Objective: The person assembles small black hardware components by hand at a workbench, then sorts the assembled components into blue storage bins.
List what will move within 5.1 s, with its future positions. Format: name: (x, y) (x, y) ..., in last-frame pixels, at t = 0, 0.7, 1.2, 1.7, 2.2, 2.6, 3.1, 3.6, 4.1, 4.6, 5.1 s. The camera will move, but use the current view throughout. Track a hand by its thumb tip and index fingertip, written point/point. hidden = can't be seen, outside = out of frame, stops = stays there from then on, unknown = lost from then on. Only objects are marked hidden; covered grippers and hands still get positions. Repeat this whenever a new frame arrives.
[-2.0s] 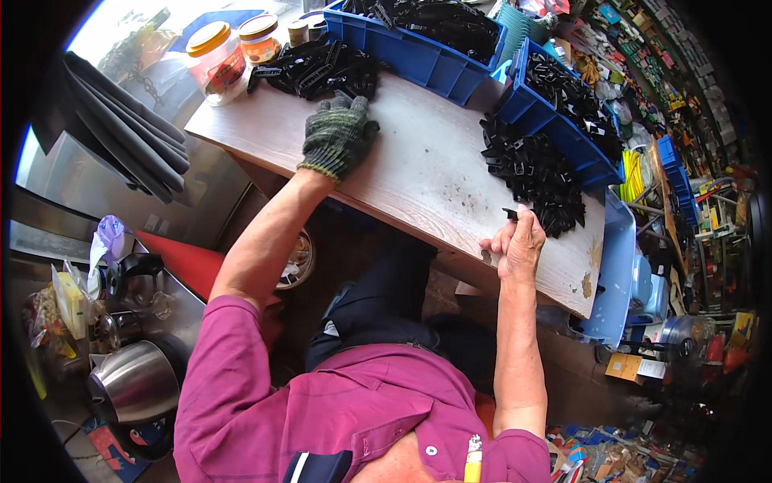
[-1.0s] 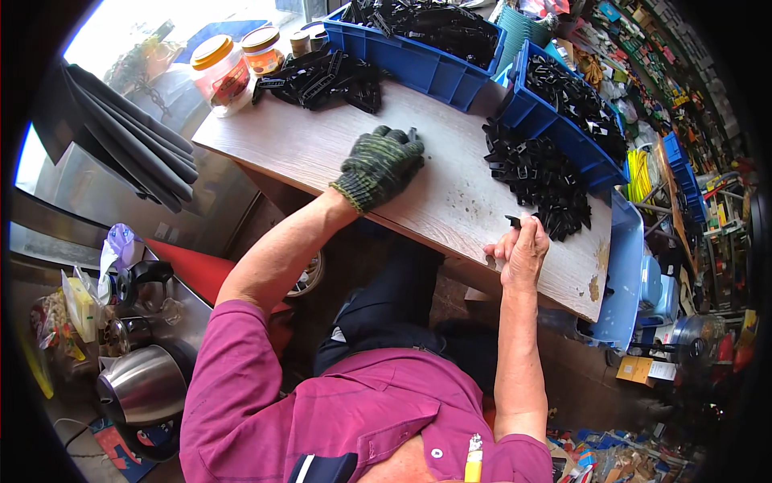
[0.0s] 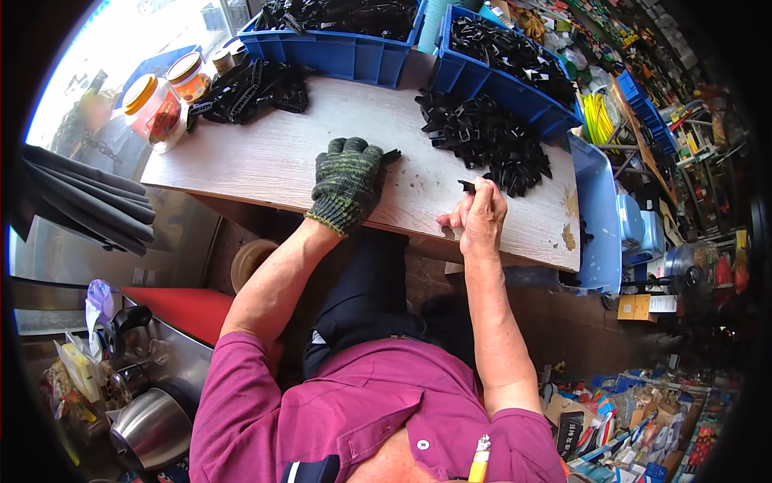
small black clip: (467, 186) (469, 188) (476, 188) (489, 199) hidden hidden hidden hidden hidden hidden hidden
long black plastic piece: (390, 157) (457, 194) (473, 194) (475, 205) hidden hidden hidden hidden hidden hidden hidden
small black clip: hidden hidden hidden hidden (488, 190) (492, 191) (501, 196) (475, 200) (450, 192) (469, 191) (480, 194)
long black plastic piece: hidden hidden hidden hidden hidden (318, 120) (347, 141) (410, 149) (410, 149) (424, 151) (467, 202)
left hand: (385, 165)/(381, 154) (447, 188)/(450, 178) (462, 188)/(458, 171) (418, 177)/(424, 156) (302, 121)/(302, 108) (319, 122)/(310, 110) (346, 146)/(329, 137) (420, 190)/(424, 164) (446, 183)/(447, 175) (412, 157)/(406, 147) (453, 204)/(456, 192)
right hand: (481, 177)/(470, 191) (485, 181)/(474, 197) (488, 184)/(479, 201) (498, 187)/(488, 200) (557, 194)/(555, 202) (497, 196)/(504, 188) (501, 189)/(504, 193) (483, 192)/(482, 196) (456, 188)/(450, 191) (480, 182)/(468, 199) (496, 187)/(478, 201)

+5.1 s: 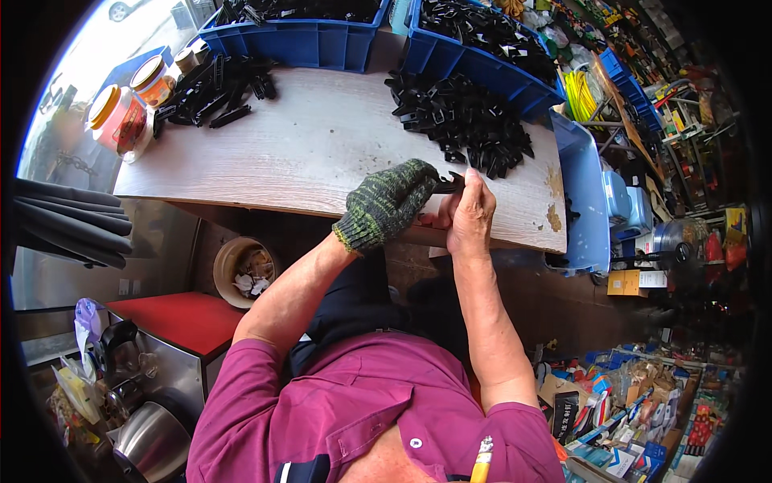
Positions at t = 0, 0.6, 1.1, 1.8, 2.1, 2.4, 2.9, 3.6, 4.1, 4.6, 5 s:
small black clip: hidden hidden hidden (461, 158) (458, 159) (449, 174) (435, 177) (433, 175) (452, 180) (450, 190) hidden
long black plastic piece: (230, 116) (230, 116) (239, 113) (272, 122) (286, 128) (297, 145) (310, 142) (321, 137) (438, 192) (445, 196) hidden
left hand: (428, 190)/(432, 176) (442, 198)/(443, 176) (233, 123)/(231, 110) (258, 119)/(250, 115) (287, 134)/(274, 133) (361, 158)/(358, 134) (426, 178)/(428, 164) (322, 145)/(313, 133) (424, 190)/(427, 179) (438, 180)/(437, 163) (419, 187)/(420, 169)
right hand: (474, 169)/(456, 185) (473, 176)/(464, 191) (567, 165)/(563, 170) (458, 162)/(461, 161) (462, 162)/(464, 167) (453, 171)/(453, 178) (437, 169)/(431, 175) (444, 162)/(439, 182) (465, 168)/(450, 183) (460, 177)/(456, 201) (525, 162)/(509, 179)

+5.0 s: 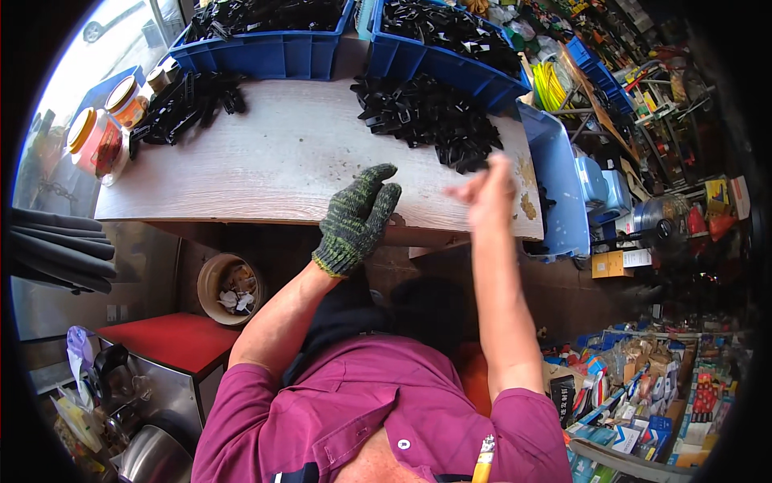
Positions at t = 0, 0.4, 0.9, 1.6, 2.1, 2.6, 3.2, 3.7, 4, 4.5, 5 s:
small black clip: hidden hidden (478, 165) (430, 176) (441, 180) (443, 179) (451, 180) (456, 184) (448, 186) (465, 196) hidden
long black plastic piece: hidden hidden hidden hidden hidden (287, 125) (336, 127) (445, 195) (444, 192) (452, 202) hidden
long black plastic piece: hidden hidden hidden hidden hidden hidden (267, 102) (271, 108) (271, 108) (271, 108) (282, 114)
left hand: (392, 187)/(392, 170) (403, 200)/(403, 179) (409, 193)/(408, 170) (421, 191)/(418, 179) (256, 118)/(261, 101) (277, 129)/(286, 119) (327, 134)/(328, 123) (428, 195)/(428, 185) (436, 184)/(436, 173) (345, 133)/(348, 118) (283, 121)/(290, 104)
right hand: (496, 155)/(482, 173) (480, 164)/(487, 164) (480, 162)/(484, 165) (432, 170)/(429, 187) (449, 164)/(440, 184) (452, 167)/(444, 184) (464, 167)/(446, 184) (474, 175)/(452, 185) (463, 176)/(452, 189) (473, 181)/(464, 198) (512, 164)/(516, 161)

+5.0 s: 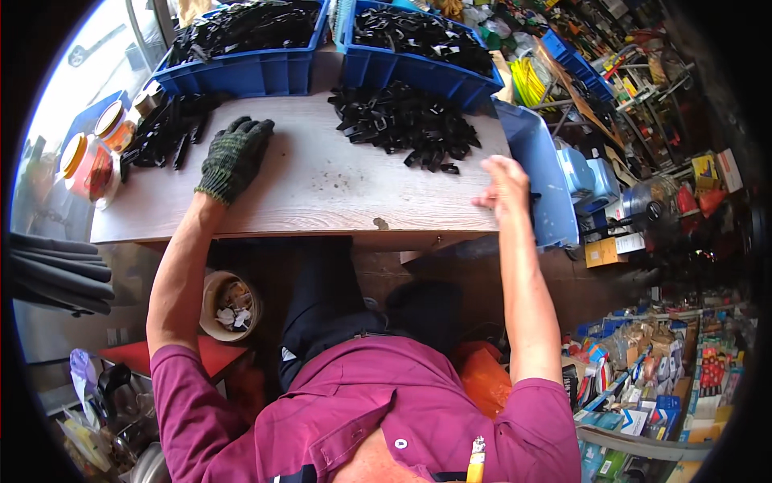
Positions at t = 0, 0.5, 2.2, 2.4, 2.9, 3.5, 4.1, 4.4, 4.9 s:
small black clip: (450, 168) (447, 164) (392, 191) (395, 196) (398, 183) (403, 195) stops
long black plastic piece: (261, 133) (291, 153) (282, 156) (311, 167) (383, 197) (398, 203) (401, 199) (399, 199) (409, 195)
left hand: (263, 139)/(268, 123) (289, 156)/(291, 140) (389, 212)/(388, 186) (326, 170)/(310, 143) (368, 199)/(367, 189) (382, 186)/(383, 175) (389, 184)/(388, 171) (385, 185)/(385, 174) (394, 183)/(390, 174)
right hand: (488, 160)/(493, 157) (445, 172)/(454, 167) (400, 182)/(397, 198) (405, 182)/(403, 201) (416, 172)/(408, 193) (417, 183)/(410, 200) (420, 181)/(416, 197) (416, 180)/(413, 194) (425, 178)/(418, 188)

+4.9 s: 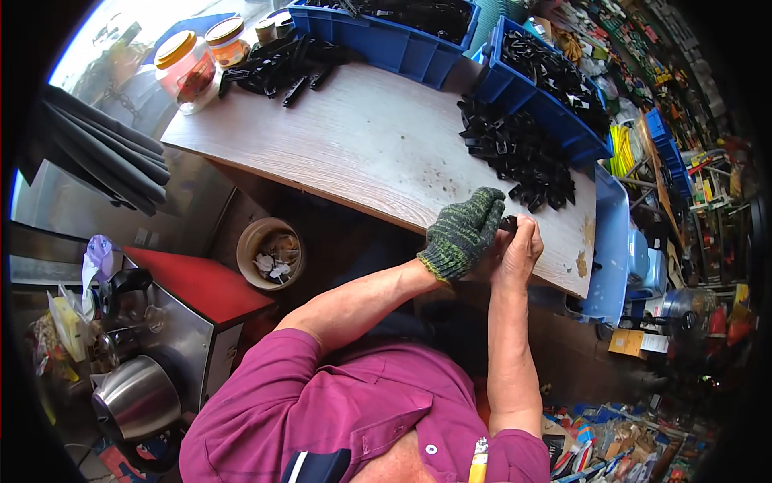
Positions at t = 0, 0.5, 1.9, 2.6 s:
left hand: (497, 208)/(495, 198) (495, 214)/(496, 196) (483, 222)/(492, 208) (497, 216)/(501, 210)
right hand: (524, 215)/(514, 220) (520, 211)/(512, 216) (501, 219)/(504, 211) (586, 208)/(582, 215)

